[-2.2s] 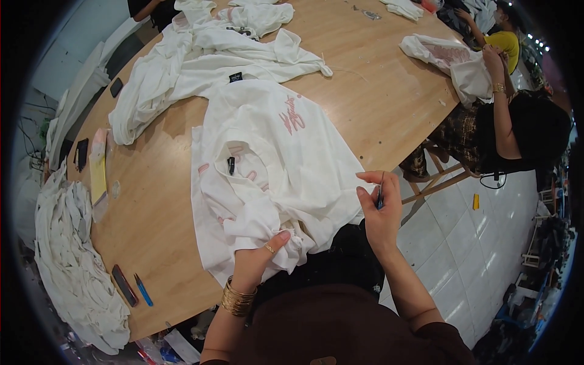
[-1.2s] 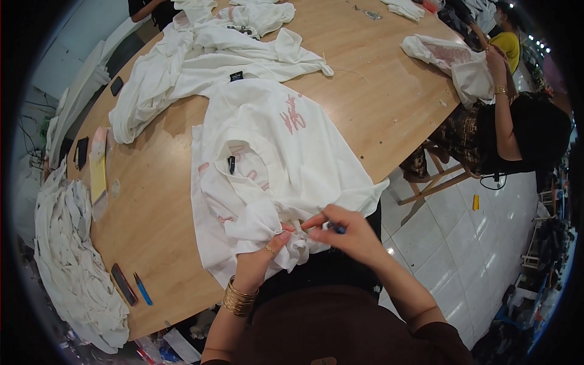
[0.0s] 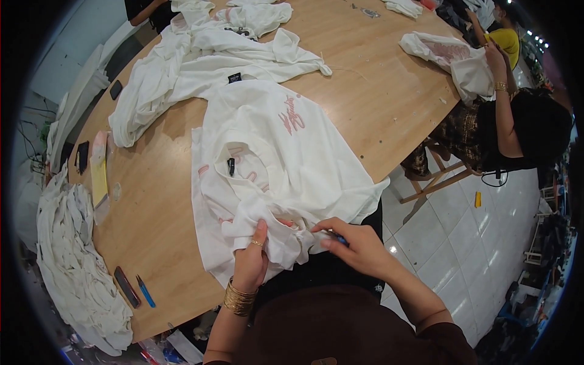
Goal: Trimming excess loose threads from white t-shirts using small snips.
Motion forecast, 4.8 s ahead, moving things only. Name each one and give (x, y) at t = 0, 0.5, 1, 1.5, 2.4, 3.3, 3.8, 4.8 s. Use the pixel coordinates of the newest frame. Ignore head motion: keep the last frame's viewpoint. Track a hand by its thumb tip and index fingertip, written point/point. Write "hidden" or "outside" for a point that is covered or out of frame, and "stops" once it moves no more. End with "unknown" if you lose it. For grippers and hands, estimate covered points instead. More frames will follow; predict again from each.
blue-handled thread snips: (335, 236) (323, 245) (322, 243) (321, 241) (360, 200) (319, 218) (322, 218) (323, 235)
left hand: (261, 223)/(260, 210) (254, 221)/(268, 215) (253, 222)/(263, 214) (252, 222)/(262, 215) (255, 222)/(265, 216) (274, 235)/(280, 207) (283, 235)/(282, 206) (289, 250)/(291, 227)
right hand: (322, 243)/(322, 231) (315, 251)/(324, 240) (312, 248)/(320, 242) (310, 246)/(317, 242) (342, 202)/(341, 203) (295, 231)/(295, 228) (299, 217)/(303, 215) (299, 241)/(291, 226)

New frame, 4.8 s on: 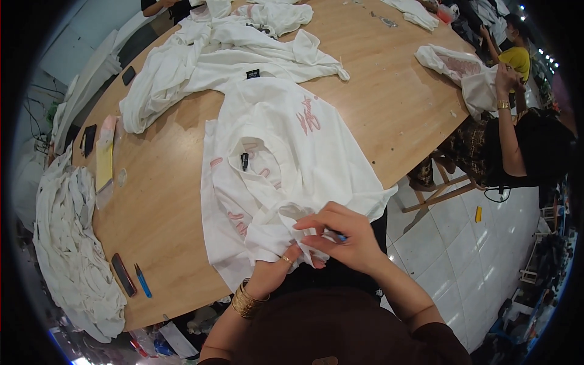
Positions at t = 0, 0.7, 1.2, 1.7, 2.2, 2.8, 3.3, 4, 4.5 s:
blue-handled thread snips: (336, 235) (349, 224) (354, 205) (337, 215) (326, 222) (317, 235) (330, 235) (339, 219) (330, 238)
left hand: (299, 248)/(302, 226) (299, 243)/(312, 224) (300, 243)/(310, 226) (293, 240)/(302, 221) (291, 239)/(298, 225) (294, 241)/(297, 232) (289, 237)/(297, 229) (285, 235)/(295, 231) (294, 241)/(290, 226)
right hand: (311, 239)/(306, 224) (327, 235)/(327, 225) (324, 219)/(325, 216) (316, 229)/(318, 224) (310, 225)/(311, 226) (307, 239)/(307, 227) (311, 245)/(311, 240) (314, 235)/(318, 232) (307, 243)/(312, 235)

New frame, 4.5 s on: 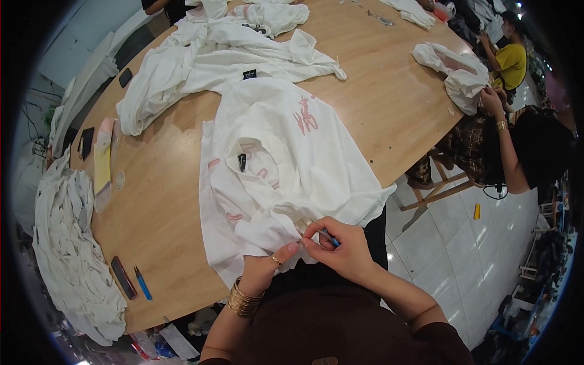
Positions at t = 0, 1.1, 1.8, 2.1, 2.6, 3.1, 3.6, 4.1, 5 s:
blue-handled thread snips: (329, 238) (327, 236) (323, 243) (360, 221) (324, 243) (334, 238) (325, 247) (330, 242) (332, 239)
left hand: (293, 241)/(289, 227) (294, 240)/(284, 222) (293, 238)/(284, 223) (288, 236)/(276, 216) (288, 236)/(277, 218) (285, 237)/(282, 219) (297, 245)/(291, 228) (293, 245)/(290, 229) (296, 246)/(297, 238)
right hand: (306, 243)/(311, 235) (310, 237)/(313, 228) (311, 248)/(314, 231) (337, 226)/(340, 214) (314, 251)/(314, 234) (317, 246)/(321, 230) (314, 252)/(319, 239) (312, 250)/(317, 241) (313, 247)/(316, 238)

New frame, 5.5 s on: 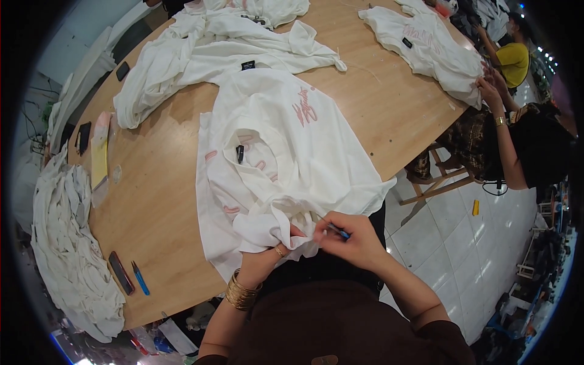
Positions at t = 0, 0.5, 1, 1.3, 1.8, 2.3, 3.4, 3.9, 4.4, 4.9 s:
blue-handled thread snips: (335, 228) (334, 222) (333, 231) (326, 231) (325, 230) (337, 231) (324, 237) (333, 234) (322, 244) (319, 246)
left hand: (294, 241)/(295, 233) (293, 241)/(294, 231) (283, 242)/(282, 232) (284, 245)/(283, 234) (284, 245)/(285, 234) (286, 244)/(286, 233) (294, 246)/(286, 228) (294, 247)/(287, 230) stops
right hand: (316, 239)/(318, 231) (315, 242)/(318, 236) (310, 240)/(315, 231) (305, 244)/(309, 236) (305, 245)/(308, 237) (315, 238)/(313, 228) (304, 247)/(303, 233) (313, 247)/(313, 227) (314, 254)/(306, 235) (308, 254)/(304, 237)

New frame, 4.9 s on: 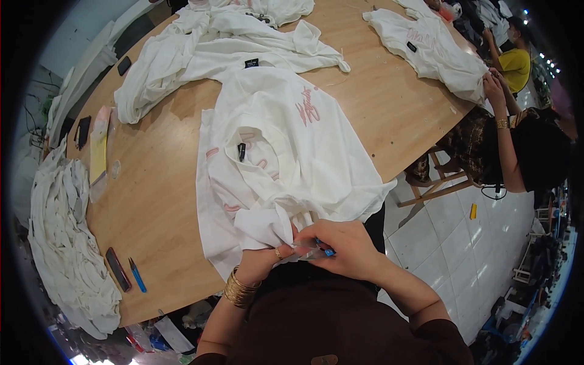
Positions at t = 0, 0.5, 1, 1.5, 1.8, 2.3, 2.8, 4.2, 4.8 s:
blue-handled thread snips: (321, 246) (366, 211) (333, 221) (347, 231) (339, 241) (332, 238) (329, 241) (340, 236) (359, 213)
left hand: (296, 247)/(291, 230) (293, 237)/(292, 214) (288, 229)/(286, 218) (291, 231)/(277, 209) (290, 230)/(278, 212) (293, 231)/(282, 217) (292, 230)/(282, 215) (293, 232)/(281, 218) (291, 232)/(276, 213)
right hand: (309, 254)/(307, 237) (338, 217)/(340, 210) (313, 231)/(311, 234) (318, 234)/(323, 225) (311, 241)/(315, 232) (319, 244)/(319, 226) (318, 244)/(316, 227) (316, 241)/(320, 225) (329, 225)/(333, 218)

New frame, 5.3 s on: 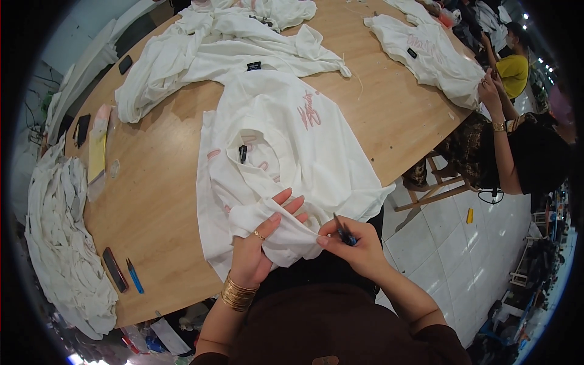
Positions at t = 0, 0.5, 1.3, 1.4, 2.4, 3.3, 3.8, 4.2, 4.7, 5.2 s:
blue-handled thread snips: (344, 231) (339, 237) (337, 234) (337, 234) (337, 239) (363, 235) (345, 231) (329, 251) (331, 246) (330, 241)
left hand: (280, 218)/(286, 193) (284, 221)/(278, 204) (303, 241)/(283, 197) (303, 240)/(284, 197) (302, 242)/(283, 199) (294, 236)/(297, 224) (283, 232)/(279, 216) (301, 243)/(288, 222) (307, 245)/(293, 223) (311, 244)/(300, 225)
right hand: (320, 243)/(322, 238) (319, 246)/(318, 246) (315, 243)/(315, 235) (314, 243)/(315, 234) (319, 244)/(324, 232) (335, 239)/(333, 221) (322, 235)/(324, 220) (331, 257)/(328, 247) (332, 251)/(329, 247) (330, 250)/(337, 239)

